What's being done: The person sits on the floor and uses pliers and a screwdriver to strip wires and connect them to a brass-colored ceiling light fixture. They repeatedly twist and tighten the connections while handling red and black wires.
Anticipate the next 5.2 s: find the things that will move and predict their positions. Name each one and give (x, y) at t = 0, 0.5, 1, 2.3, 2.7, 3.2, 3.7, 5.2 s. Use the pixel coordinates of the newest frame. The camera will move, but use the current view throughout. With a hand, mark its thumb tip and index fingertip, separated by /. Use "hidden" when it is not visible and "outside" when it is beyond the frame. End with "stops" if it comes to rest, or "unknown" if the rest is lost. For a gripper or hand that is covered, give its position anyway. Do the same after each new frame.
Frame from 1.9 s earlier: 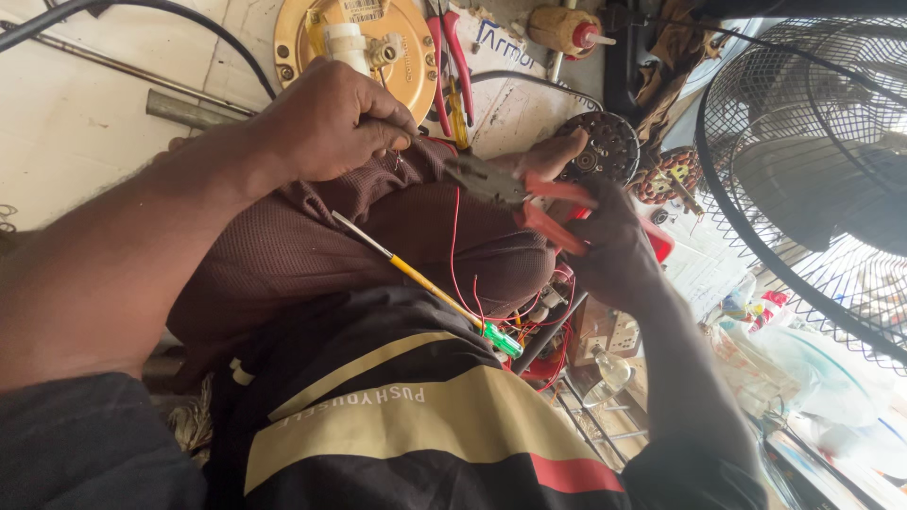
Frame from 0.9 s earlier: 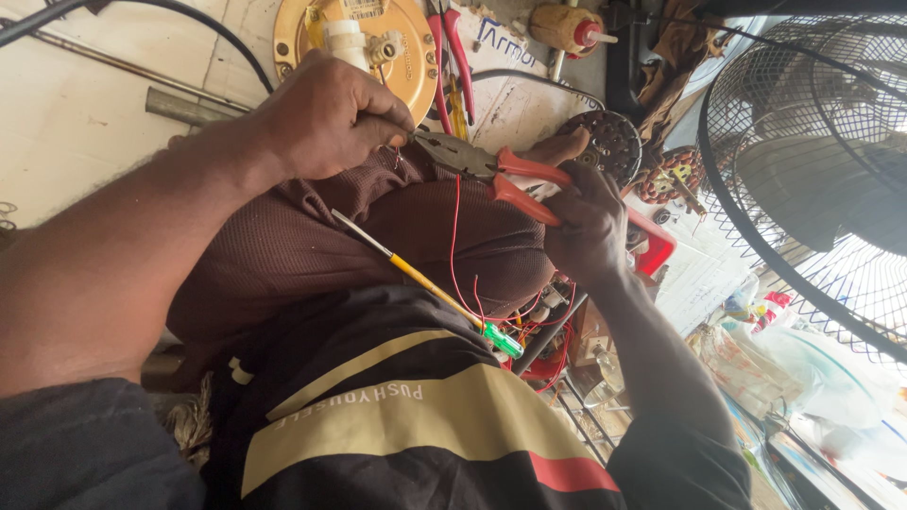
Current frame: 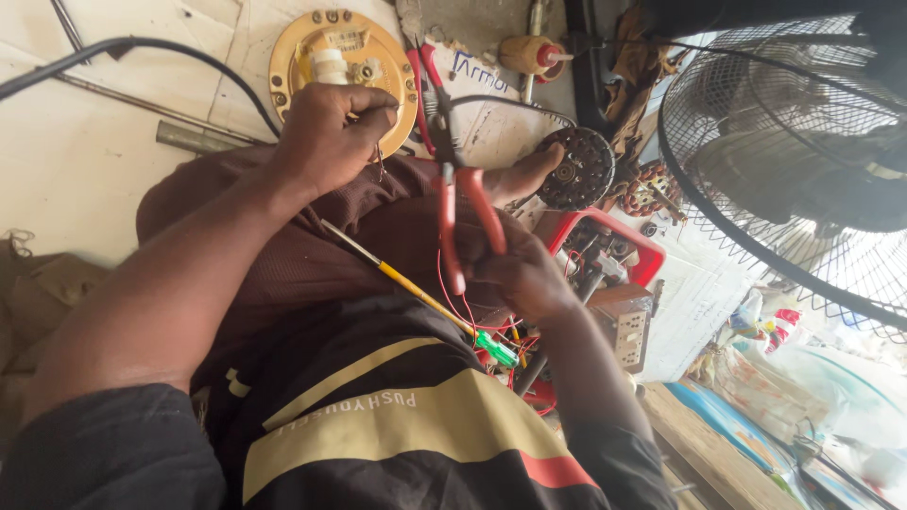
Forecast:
orange-handled combination pliers: (456, 178) (463, 166) (611, 226) (496, 182) (480, 171) (476, 173) (474, 216) (473, 223)
left hand: (392, 116)/(396, 110) (388, 126)/(390, 121) (364, 139)/(396, 128) (387, 146)/(377, 140) (385, 151)/(378, 143) (381, 159)/(389, 152) (385, 150)/(401, 145) (388, 158)/(396, 150)
right hand: (483, 277)/(464, 216) (473, 232)/(469, 198) (540, 296)/(550, 282) (503, 222)/(515, 198) (502, 207)/(500, 183) (515, 203)/(503, 183) (533, 270)/(523, 265) (529, 286)/(524, 278)

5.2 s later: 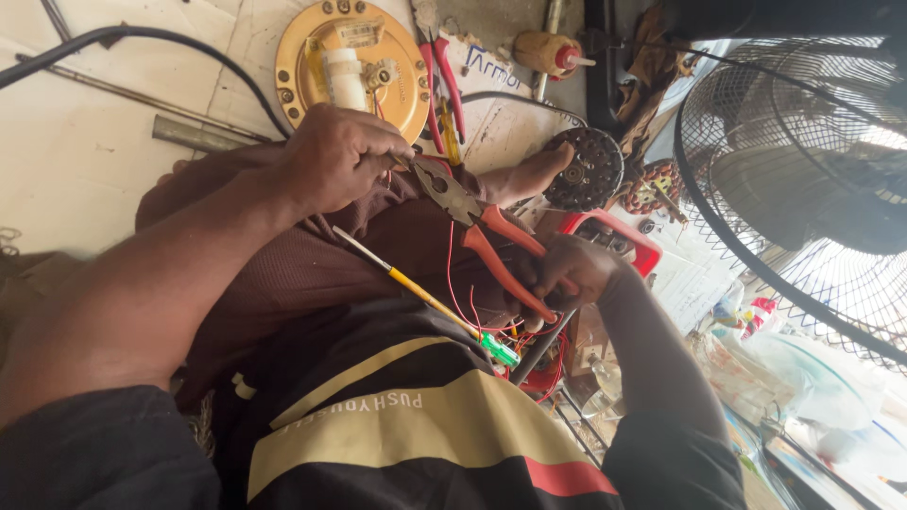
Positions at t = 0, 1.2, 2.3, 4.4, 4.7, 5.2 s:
orange-handled combination pliers: (482, 224) (484, 224) (540, 183) (511, 144) stops
red-handled wire stripper: hidden hidden hidden hidden outside (422, 206)
left hand: (401, 157)/(410, 150) (400, 159)/(413, 150) (399, 160)/(415, 136) outside outside (374, 236)/(376, 236)
right hand: (536, 291)/(532, 282) (549, 288)/(545, 282) (562, 247)/(552, 219) (539, 247)/(542, 236) (473, 220)/(493, 112) (404, 251)/(388, 214)

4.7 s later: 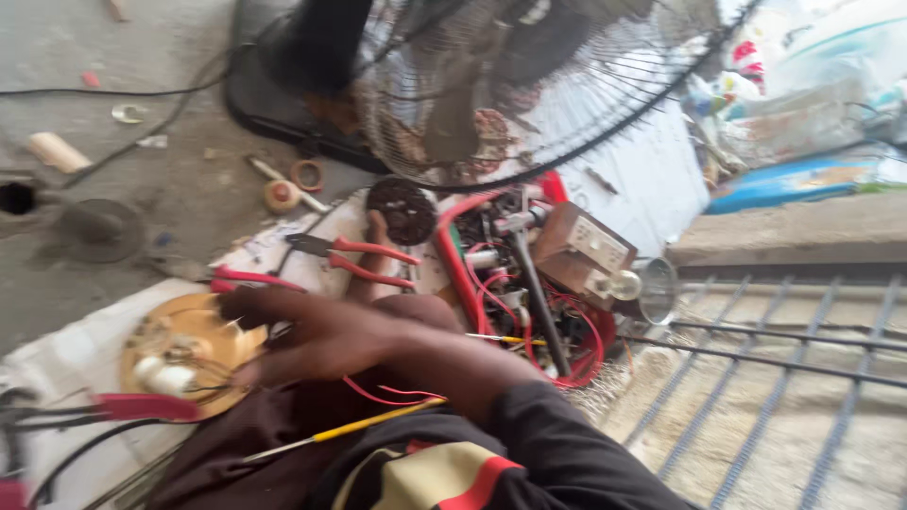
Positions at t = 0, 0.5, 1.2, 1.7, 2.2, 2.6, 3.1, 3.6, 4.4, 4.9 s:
red-handled wire stripper: (71, 425) (302, 366) (331, 308) (289, 324) (280, 331) (287, 316) (315, 282) (285, 326) (282, 314) (326, 270)
left hand: (34, 414)/(25, 415) (303, 411)/(315, 405) (247, 353)/(247, 347) (232, 338)/(234, 328) (235, 335)/(236, 326) (232, 337)/(233, 327) (260, 365)/(261, 344) (239, 341)/(234, 330) (246, 341)/(239, 332) (219, 375)/(196, 354)
right hand: (251, 382)/(224, 309) (294, 414)/(278, 399) (312, 347)/(314, 329) (293, 377)/(295, 308) (280, 374)/(289, 321) (291, 369)/(295, 339) (315, 331)/(300, 308) (299, 366)/(288, 311) (294, 358)/(289, 335) (312, 300)/(307, 300)

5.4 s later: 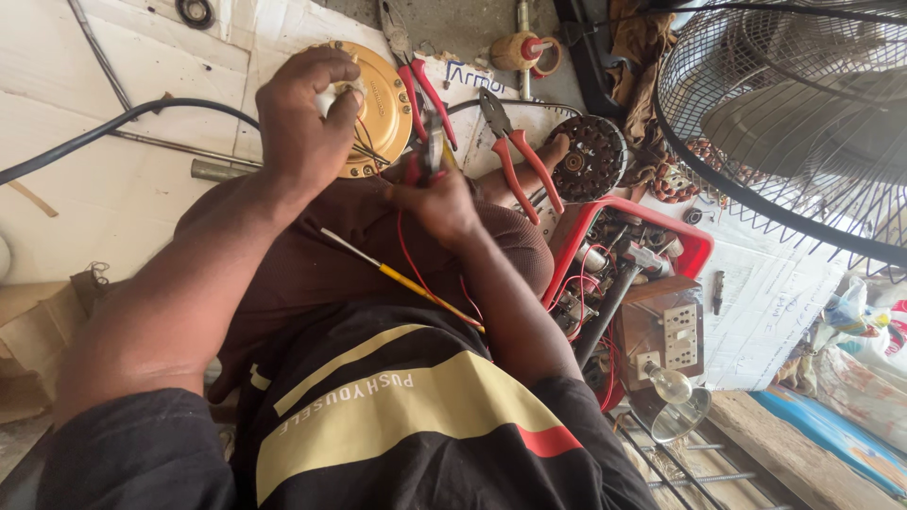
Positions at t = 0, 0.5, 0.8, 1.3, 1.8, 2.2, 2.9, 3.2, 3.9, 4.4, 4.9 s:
red-handled wire stripper: (429, 153) (431, 122) (446, 123) (485, 138) (434, 131) (424, 134) (424, 130) (422, 130) (468, 150) (482, 133) (479, 134)
left hand: (353, 92)/(352, 74) (372, 144)/(375, 137) (373, 135)/(370, 129) (367, 127)/(358, 122) (408, 103)/(404, 97) (408, 108)/(409, 102) (408, 118)/(407, 106) (412, 119)/(409, 106) (416, 119)/(387, 121) (426, 149)/(405, 102) (405, 143)/(403, 108)
right hand: (392, 192)/(405, 171) (390, 143)/(406, 121) (394, 143)/(409, 115) (436, 130)/(445, 143) (411, 170)/(443, 118) (402, 173)/(433, 118) (422, 166)/(445, 122) (420, 167)/(437, 129) (426, 165)/(417, 151) (443, 160)/(460, 129) (467, 123)/(457, 113)

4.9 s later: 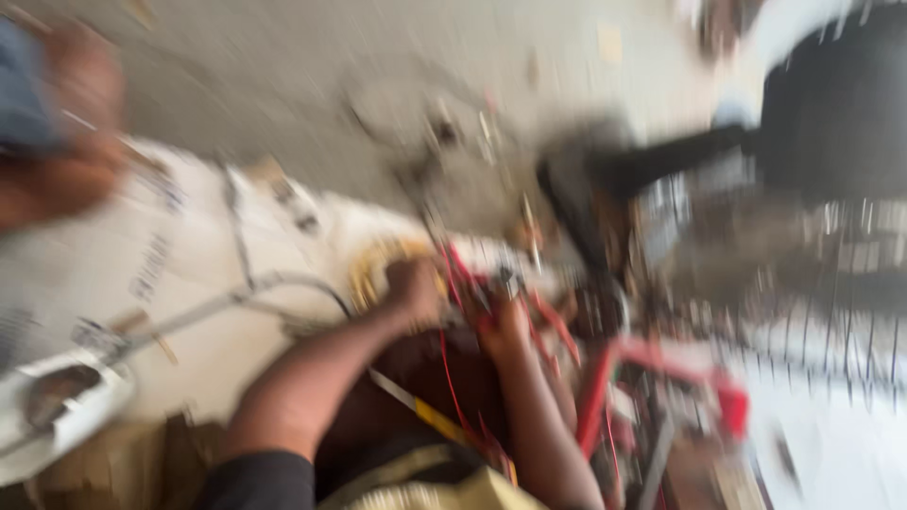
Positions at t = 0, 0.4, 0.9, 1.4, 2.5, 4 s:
red-handled wire stripper: (500, 290) (492, 259) (378, 278) (202, 346) (216, 373) (216, 373)
round brass-colored fixture with wires: (393, 278) (393, 278) (393, 278) (393, 278) (399, 282) (419, 310)
small yellow screwdriver: hidden (449, 292) (449, 292) (449, 292) hidden (476, 289)
left hand: (442, 299)/(441, 273) (449, 299)/(439, 257) (334, 294)/(346, 289) (188, 359)/(196, 351) (369, 270)/(357, 262) (434, 305)/(417, 255)
right hand: (491, 284)/(483, 277) (504, 264)/(502, 257) (433, 300)/(421, 279) (476, 287)/(470, 280) (447, 287)/(448, 270) (474, 309)/(476, 279)

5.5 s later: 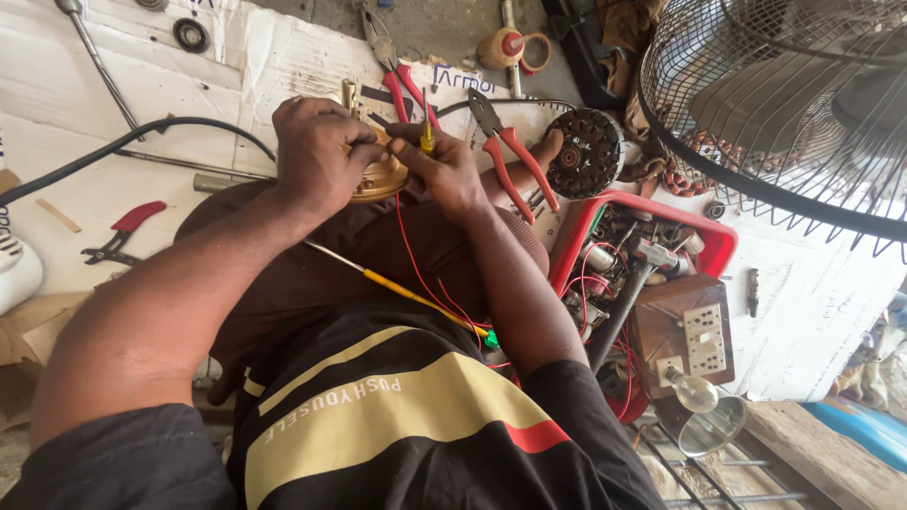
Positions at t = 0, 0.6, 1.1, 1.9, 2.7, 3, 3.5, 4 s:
round brass-colored fixture with wires: (354, 159) (354, 160) (353, 158) (354, 163) (315, 142) (352, 152) (362, 156) (358, 156)
small yellow screwdriver: (427, 133) (427, 130) (428, 123) (436, 137) (458, 112) (448, 96) (450, 128) (428, 136)
left hand: (382, 150)/(372, 143) (382, 156)/(382, 148) (379, 159)/(384, 152) (396, 156)/(389, 146) (375, 119)/(380, 118) (361, 152)/(361, 144) (380, 142)/(373, 136) (385, 143)/(380, 125)
right hand: (401, 149)/(394, 141) (399, 138)/(398, 155) (409, 132)/(410, 155) (407, 153)/(408, 155) (431, 113)/(430, 131) (437, 114)/(433, 119) (420, 140)/(421, 134) (406, 145)/(407, 141)

